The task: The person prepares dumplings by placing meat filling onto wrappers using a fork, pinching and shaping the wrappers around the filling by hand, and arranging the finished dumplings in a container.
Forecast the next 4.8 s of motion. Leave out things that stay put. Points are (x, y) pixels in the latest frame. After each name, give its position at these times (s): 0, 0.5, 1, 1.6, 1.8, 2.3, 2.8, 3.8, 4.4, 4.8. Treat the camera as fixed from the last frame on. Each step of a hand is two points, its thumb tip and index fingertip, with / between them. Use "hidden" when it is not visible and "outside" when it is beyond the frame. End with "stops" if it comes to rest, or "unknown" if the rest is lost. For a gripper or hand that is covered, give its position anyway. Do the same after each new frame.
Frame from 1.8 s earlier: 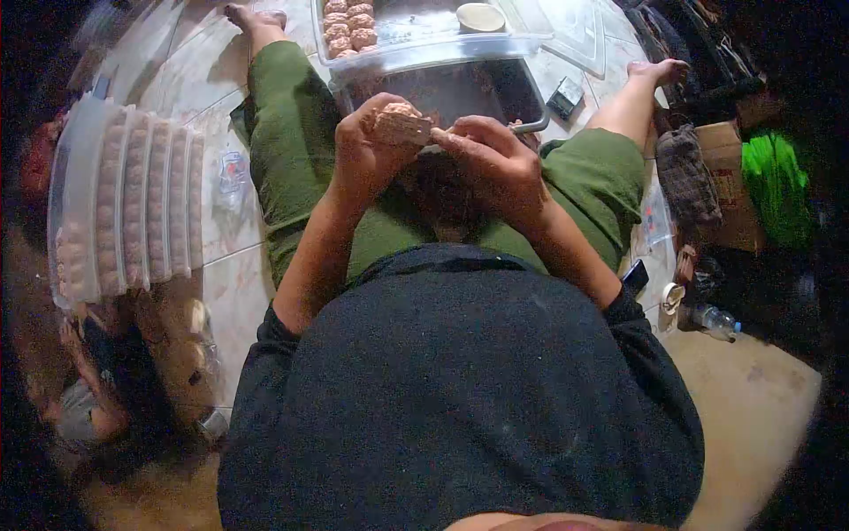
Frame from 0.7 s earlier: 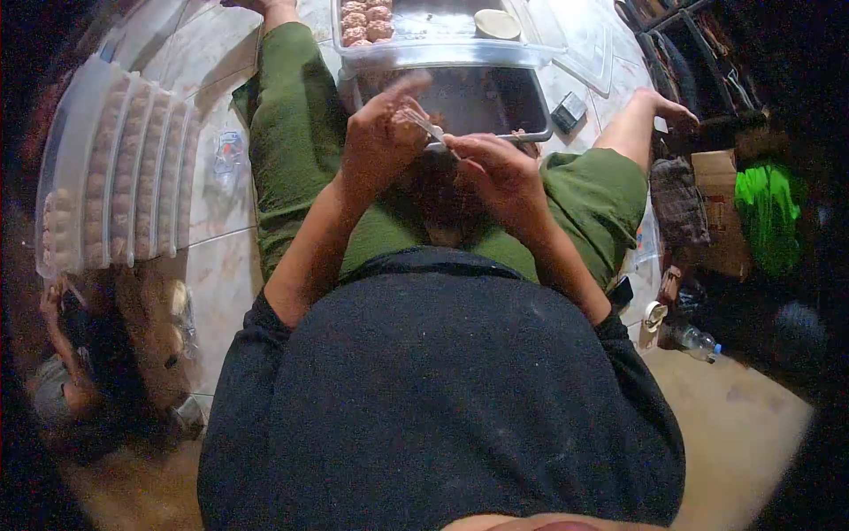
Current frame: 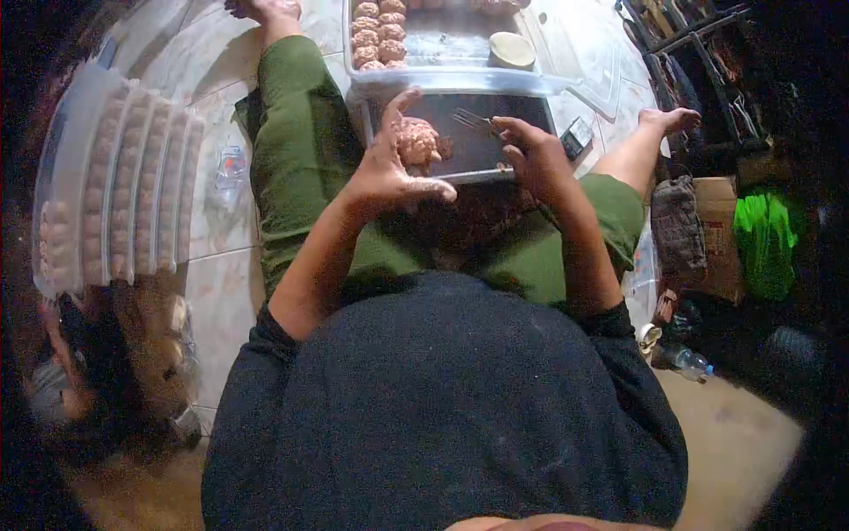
metal fork: (488, 127) (465, 120) (431, 147) (544, 126) (550, 171) (572, 144) (533, 185) (479, 164) (464, 177) (466, 178)
open-topped meat dumpling: (415, 141) (401, 142) (406, 149) (409, 137) (415, 143) (436, 153) (450, 156) (431, 160) (433, 163) (424, 160)
left hand: (446, 173)/(422, 97) (426, 152)/(404, 97) (423, 140)/(412, 138) (445, 166)/(387, 81) (445, 152)/(379, 73) (476, 176)/(463, 155) (489, 175)/(436, 84) (458, 174)/(447, 154) (462, 173)/(456, 118) (452, 174)/(438, 158)
right hand: (514, 143)/(498, 119) (485, 134)/(474, 116) (458, 154)/(447, 136) (563, 155)/(556, 131) (572, 192)/(562, 178) (593, 173)/(589, 152) (549, 196)/(538, 183) (506, 186)/(497, 169) (490, 203)/(483, 186) (498, 194)/(485, 178)

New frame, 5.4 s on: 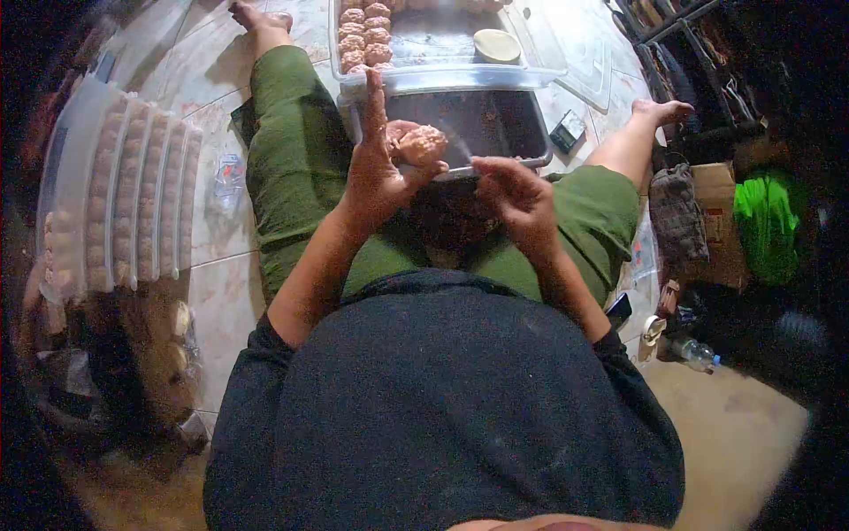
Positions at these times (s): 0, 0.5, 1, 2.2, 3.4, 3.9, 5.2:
metal fork: (466, 154) (448, 151) hidden hidden hidden hidden hidden
open-topped meat dumpling: (422, 145) (395, 148) (449, 144) (575, 121) (573, 121) hidden hidden
left hand: (443, 158)/(382, 81) (428, 155)/(415, 139) (475, 204)/(426, 90) (450, 140)/(457, 124) (441, 147)/(446, 131) (441, 151)/(442, 135) (438, 142)/(438, 128)
right hand: (486, 185)/(480, 164) (479, 165)/(470, 147) (451, 171)/(449, 108) (564, 141)/(589, 105) (562, 142)/(593, 106) (566, 134)/(579, 95) (509, 38)/(506, 37)

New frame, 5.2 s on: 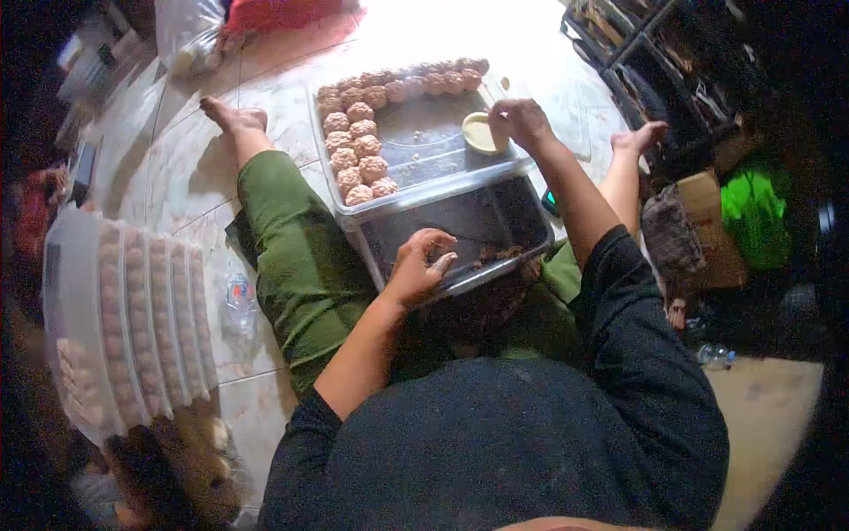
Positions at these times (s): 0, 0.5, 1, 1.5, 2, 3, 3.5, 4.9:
open-topped meat dumpling: hidden hidden (564, 182) (564, 182) (564, 182) (591, 175) (591, 165) (507, 82)
round dumpling wrapper: (482, 131) (481, 133) (504, 100) (428, 250) (451, 258) stops
left hand: (453, 256)/(450, 240) (453, 259)/(448, 245) (450, 254)/(450, 240) (425, 257)/(429, 231) (452, 256)/(458, 241) (458, 246)/(459, 236) (459, 246)/(462, 234) (444, 252)/(451, 241)
right hand: (497, 117)/(493, 117) (484, 120)/(484, 116) (521, 90)/(522, 94) (446, 233)/(443, 220) (578, 186)/(573, 153) (588, 178)/(583, 168) (585, 167)/(582, 155) (509, 80)/(511, 74)

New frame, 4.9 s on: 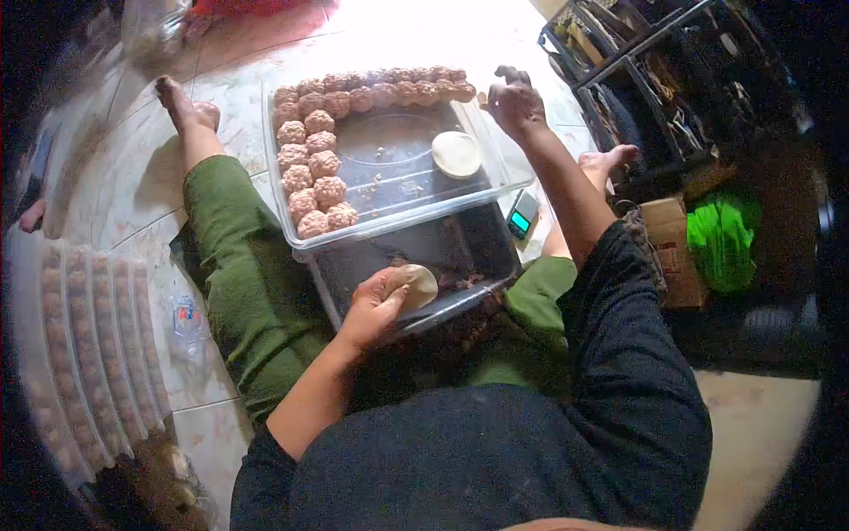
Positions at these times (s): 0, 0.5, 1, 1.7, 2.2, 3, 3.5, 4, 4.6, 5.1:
metal fork: hidden hidden hidden hidden hidden hidden (396, 305) (383, 283) (366, 300) (409, 262)
round dumpling wrapper: (413, 287) (413, 287) (413, 288) (308, 283) (313, 290) (319, 282) (324, 280) (359, 309) (341, 301) (333, 297)
left hand: (407, 287)/(414, 275) (407, 289)/(416, 275) (410, 290)/(417, 278) (310, 284)/(296, 280) (300, 279)/(311, 262) (305, 270)/(319, 251) (305, 266)/(327, 251) (321, 283)/(352, 277) (271, 281)/(345, 261) (260, 283)/(333, 257)
right hand: (489, 97)/(492, 90) (480, 115)/(471, 96) (487, 104)/(479, 85) (447, 272)/(445, 264) (429, 250)/(425, 243) (399, 291)/(394, 289) (407, 304)/(404, 301) (405, 290)/(395, 279) (394, 303)/(382, 295) (436, 265)/(428, 259)

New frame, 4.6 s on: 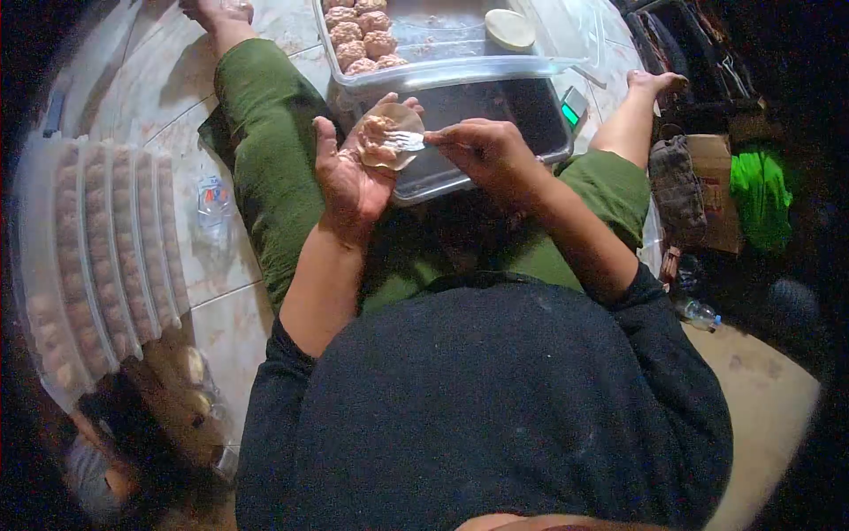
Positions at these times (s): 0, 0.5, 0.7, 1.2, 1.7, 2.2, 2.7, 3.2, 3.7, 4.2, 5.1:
metal fork: (417, 139) (462, 112) (482, 125) (518, 153) (506, 151) (446, 101) (462, 124) hidden hidden hidden (508, 171)
round dumpling wrapper: (389, 137) (379, 136) (380, 132) (376, 128) (385, 128) (394, 130) (364, 128) (372, 125) (363, 127) (357, 127) (476, 164)
left hand: (313, 113)/(396, 97) (300, 115)/(382, 98) (306, 109)/(381, 94) (303, 106)/(380, 94) (316, 102)/(390, 96) (310, 107)/(398, 96) (294, 113)/(364, 94) (308, 107)/(374, 92) (306, 108)/(362, 96) (306, 110)/(357, 97) (465, 144)/(471, 121)
right hand: (447, 144)/(435, 134) (491, 116)/(483, 111) (545, 116)/(541, 111) (533, 151)/(527, 146) (526, 145)/(526, 143) (484, 130)/(467, 112) (503, 147)/(486, 131) (538, 131)/(528, 124) (486, 153)/(474, 151) (438, 149)/(429, 148) (543, 186)/(523, 173)

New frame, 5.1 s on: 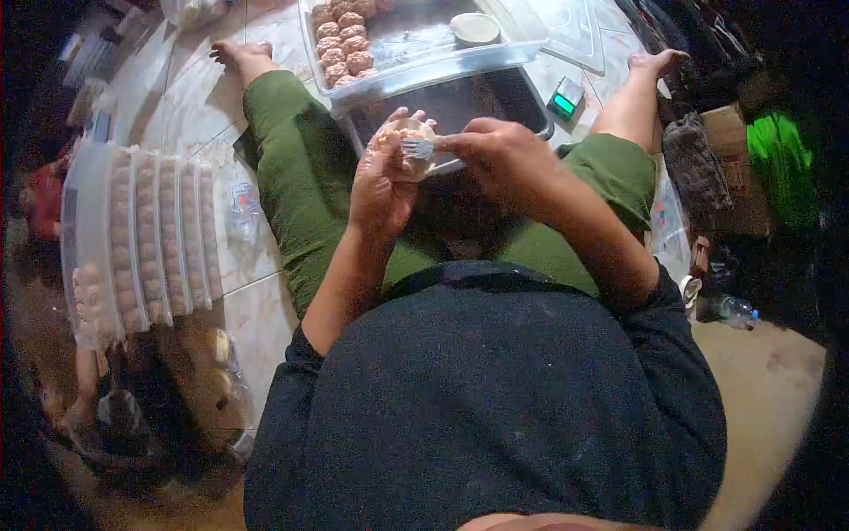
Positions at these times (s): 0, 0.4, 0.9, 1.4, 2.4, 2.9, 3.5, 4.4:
metal fork: (428, 146) (438, 169) (440, 135) (441, 138) (443, 144) (442, 151) (447, 145) (468, 137)
round dumpling wrapper: (409, 147) (406, 153) (408, 161) (377, 155) (400, 156) (412, 171) (398, 162) (441, 205)
left hand: (388, 131)/(404, 112) (316, 135)/(403, 114) (326, 139)/(410, 120) (312, 146)/(377, 129) (337, 139)/(401, 121) (356, 144)/(415, 130) (304, 150)/(400, 118) (370, 146)/(446, 148)
right hand: (469, 156)/(444, 146) (484, 176)/(459, 164) (480, 141)/(459, 135) (498, 95)/(496, 99) (481, 157)/(460, 138) (484, 162)/(456, 150) (487, 166)/(462, 146) (465, 180)/(457, 178)

